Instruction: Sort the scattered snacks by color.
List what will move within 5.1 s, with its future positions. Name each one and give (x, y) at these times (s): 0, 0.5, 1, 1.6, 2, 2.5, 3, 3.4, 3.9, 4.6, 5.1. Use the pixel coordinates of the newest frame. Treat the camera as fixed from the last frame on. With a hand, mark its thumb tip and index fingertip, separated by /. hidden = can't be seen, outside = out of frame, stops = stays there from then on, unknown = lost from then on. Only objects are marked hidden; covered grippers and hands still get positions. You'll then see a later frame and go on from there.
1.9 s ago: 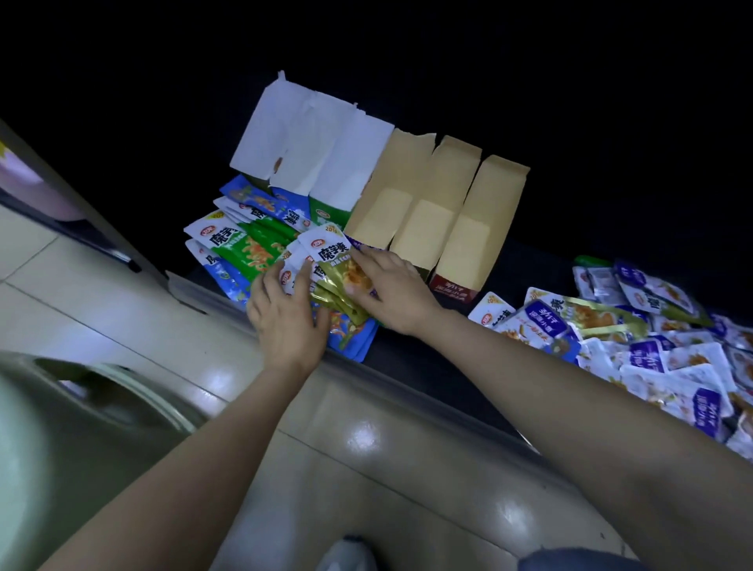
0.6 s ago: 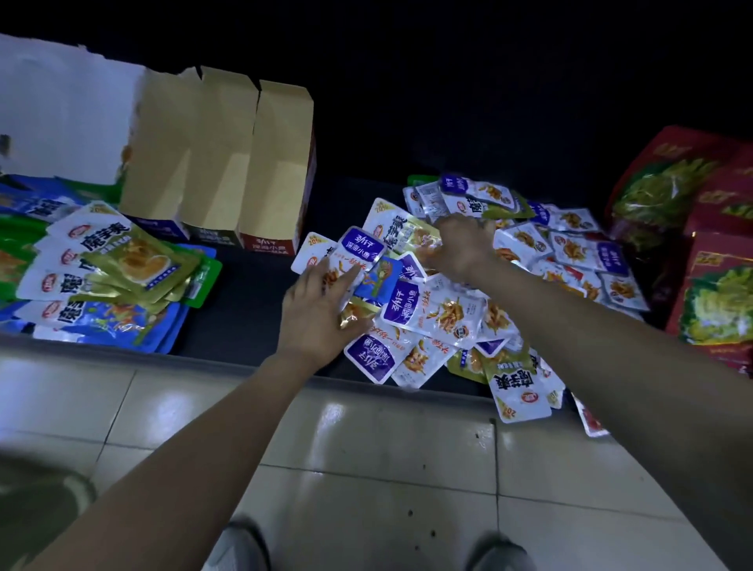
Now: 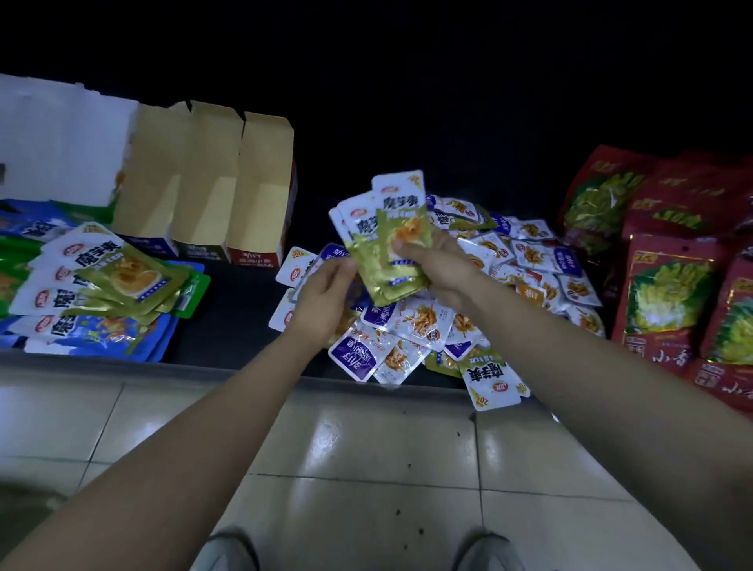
bunch of gold and white snack packets: (388, 241) (253, 264) (90, 255) (100, 248) (121, 244) stops
gold and white snack packet: hidden (329, 325) (329, 325) (329, 325) (329, 325) (338, 326) (316, 316) (315, 320) (307, 319) (325, 276) (309, 304)
left hand: (352, 263)/(361, 268) (211, 268)/(223, 286) (55, 314)/(37, 275) (78, 297)/(67, 260) (299, 316)/(298, 287) (341, 329)/(290, 303) (336, 334)/(295, 288) (326, 330)/(260, 275) (312, 328)/(266, 288) (324, 284)/(323, 273) (299, 307)/(302, 298)
right hand: (384, 245)/(390, 238) (268, 286)/(266, 269) (131, 267)/(110, 235) (123, 259)/(128, 240) (346, 308)/(344, 270) (385, 311)/(386, 270) (382, 339)/(374, 285) (389, 315)/(393, 266) (324, 321)/(347, 308) (398, 283)/(395, 269) (409, 258)/(417, 264)

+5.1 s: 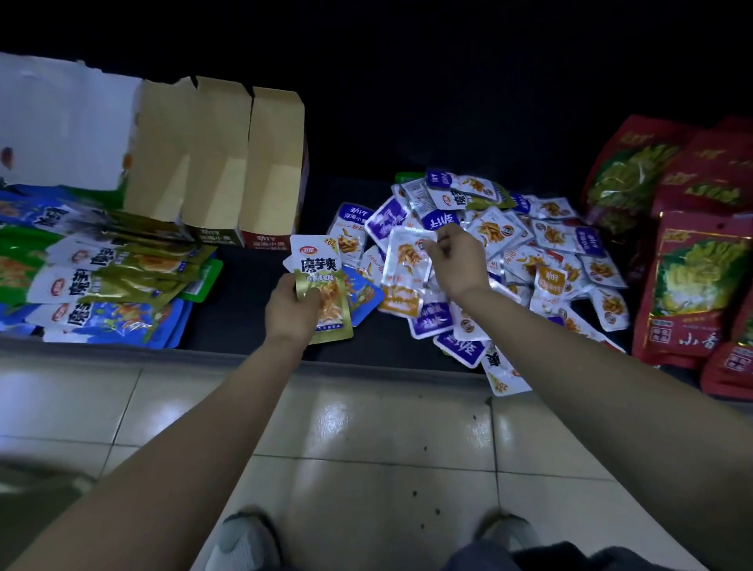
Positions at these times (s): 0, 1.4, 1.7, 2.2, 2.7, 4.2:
gold and white snack packet: (322, 288) (316, 243) (329, 251) (318, 261) (343, 251) hidden
blue and white snack packet: (359, 294) (331, 305) (349, 309) (323, 315) (346, 303) (439, 342)
gold and white snack packet: hidden hidden hidden hidden (431, 271) (415, 286)
left hand: (314, 291)/(317, 282) (338, 281)/(320, 278) (346, 287)/(305, 259) (319, 290)/(326, 284) (347, 278)/(352, 273) (433, 277)/(419, 259)
right hand: (425, 240)/(434, 246) (383, 283)/(376, 273) (426, 313)/(454, 254) (403, 306)/(417, 251) (468, 268)/(479, 245) (459, 302)/(460, 278)

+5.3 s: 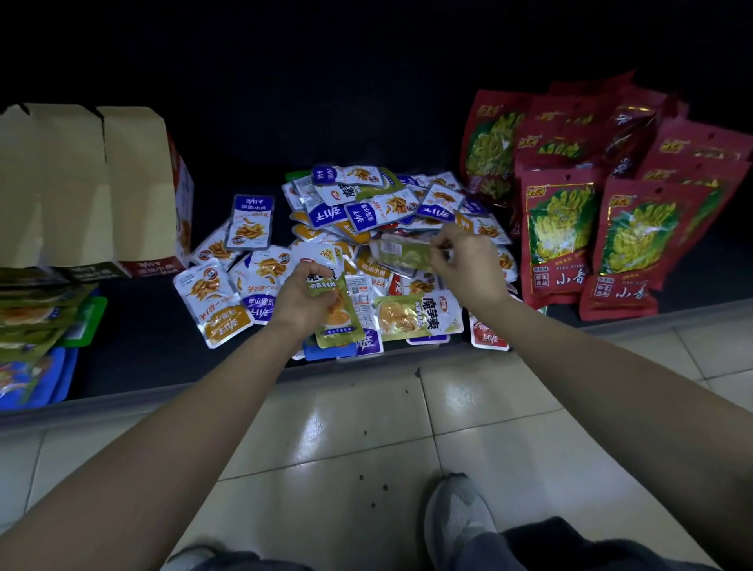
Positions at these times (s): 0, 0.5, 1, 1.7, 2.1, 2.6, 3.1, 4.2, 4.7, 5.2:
blue and white snack packet: (324, 345) (330, 342) (286, 347) (216, 356) hidden hidden hidden hidden hidden hidden
gold and white snack packet: (329, 300) (334, 316) (279, 331) hidden hidden hidden hidden hidden hidden hidden
gold and white snack packet: (406, 253) (328, 295) (287, 294) (227, 289) (167, 316) (25, 298) (5, 318) outside outside outside
gold and white snack packet: (418, 316) (402, 305) (389, 297) (251, 286) (134, 300) outside outside outside outside outside
red and white snack packet: hidden (319, 259) (319, 259) (319, 259) (319, 259) (319, 259) (319, 259) hidden (295, 258) (318, 249)
left hand: (332, 288)/(331, 274) (329, 260)/(324, 269) (274, 258)/(267, 272) (190, 282)/(141, 253) (65, 303)/(5, 285) outside outside outside (244, 303)/(240, 277) (296, 315)/(286, 272)
right hand: (439, 248)/(436, 249) (349, 307)/(350, 302) (386, 305)/(396, 281) (232, 272)/(237, 260) (105, 319)/(117, 282) outside outside outside (299, 272)/(286, 249) (350, 296)/(340, 242)

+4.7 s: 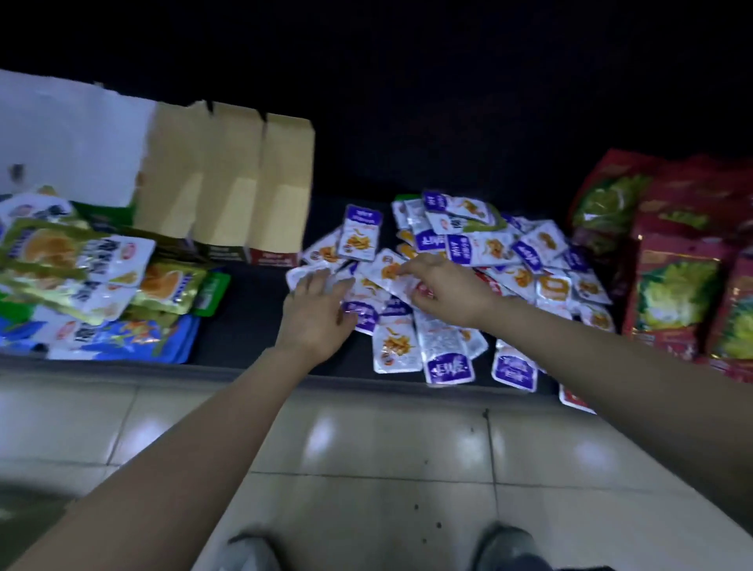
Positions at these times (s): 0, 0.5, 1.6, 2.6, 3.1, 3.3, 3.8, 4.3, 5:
gold and white snack packet: (464, 221) (464, 221) (464, 221) (464, 221) (458, 225) (448, 232) (434, 253) (408, 283) (399, 267)
purple and silver snack packet: hidden hidden (372, 287) (340, 293) stops
red and white snack packet: (394, 276) (418, 270) (413, 276) (393, 279) hidden hidden hidden hidden hidden
left hand: (354, 309)/(348, 283) (392, 330)/(389, 287) (365, 289)/(351, 280) (402, 303)/(398, 292) (423, 282)/(428, 252) (425, 278)/(426, 255) (428, 245)/(433, 257) (418, 271)/(391, 254) (399, 256)/(390, 268)
right hand: (408, 291)/(397, 266) (445, 323)/(446, 269) (446, 291)/(451, 260) (446, 287)/(453, 253) (451, 254)/(457, 215) (455, 240)/(452, 229) (462, 259)/(448, 243) (463, 282)/(459, 258) (414, 293)/(413, 266)

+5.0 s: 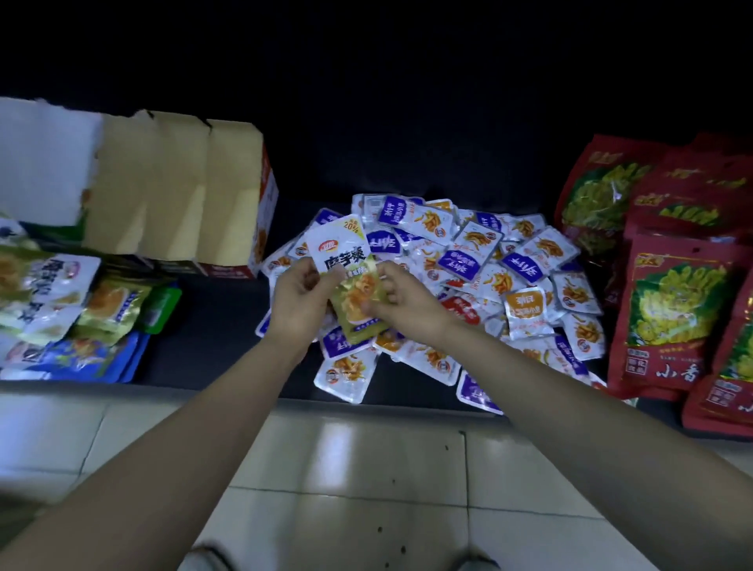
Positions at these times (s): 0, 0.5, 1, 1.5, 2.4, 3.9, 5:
gold and white snack packet: (351, 278) (117, 261) (37, 253) stops
purple and silver snack packet: (291, 304) (291, 304) (291, 304) (301, 303) (319, 301) (364, 290) (346, 286)
red and white snack packet: hidden hidden hidden hidden (349, 293) (324, 307) (349, 338)
left hand: (341, 268)/(337, 280) (68, 328)/(45, 290) (24, 331)/(1, 287) (33, 312)/(43, 293) (320, 331)/(297, 288) (304, 336)/(312, 322) (309, 318)/(322, 315)
right hand: (362, 307)/(363, 277) (131, 259)/(132, 240) (69, 271)/(61, 256) (119, 278)/(106, 264) (401, 330)/(401, 278) (369, 291)/(364, 298) (346, 303)/(357, 286)

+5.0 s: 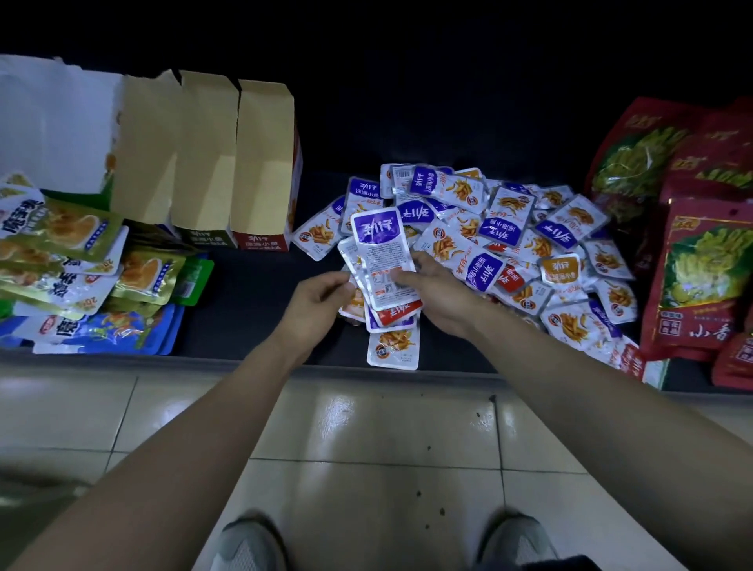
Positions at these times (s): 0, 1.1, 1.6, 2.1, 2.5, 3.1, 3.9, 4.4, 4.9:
purple and silver snack packet: (384, 255) (359, 282) (288, 289) (289, 294) (297, 300) stops
red and white snack packet: (391, 306) (374, 328) (336, 339) (339, 335) (341, 333) (345, 329) (345, 329) (345, 329) hidden
purple and white snack packet: (379, 324) (383, 342) (367, 305) (366, 326) (340, 294) stops
purple and white snack packet: (576, 326) (576, 326) (576, 326) (576, 326) (576, 326) (571, 327) (509, 308) (508, 318) (516, 314)
left hand: (352, 287)/(365, 283) (313, 317)/(318, 296) (339, 305)/(342, 283) (378, 311)/(381, 305) (425, 275)/(432, 240) (495, 319)/(506, 287) (489, 320)/(484, 312) (469, 291)/(481, 262) (446, 269)/(452, 241)
right hand: (388, 271)/(394, 256) (368, 288)/(370, 270) (423, 257)/(409, 237) (449, 280)/(454, 241) (460, 306)/(466, 255) (558, 343)/(591, 296) (535, 319)/(538, 287) (529, 298)/(527, 279) (523, 270)/(524, 265)

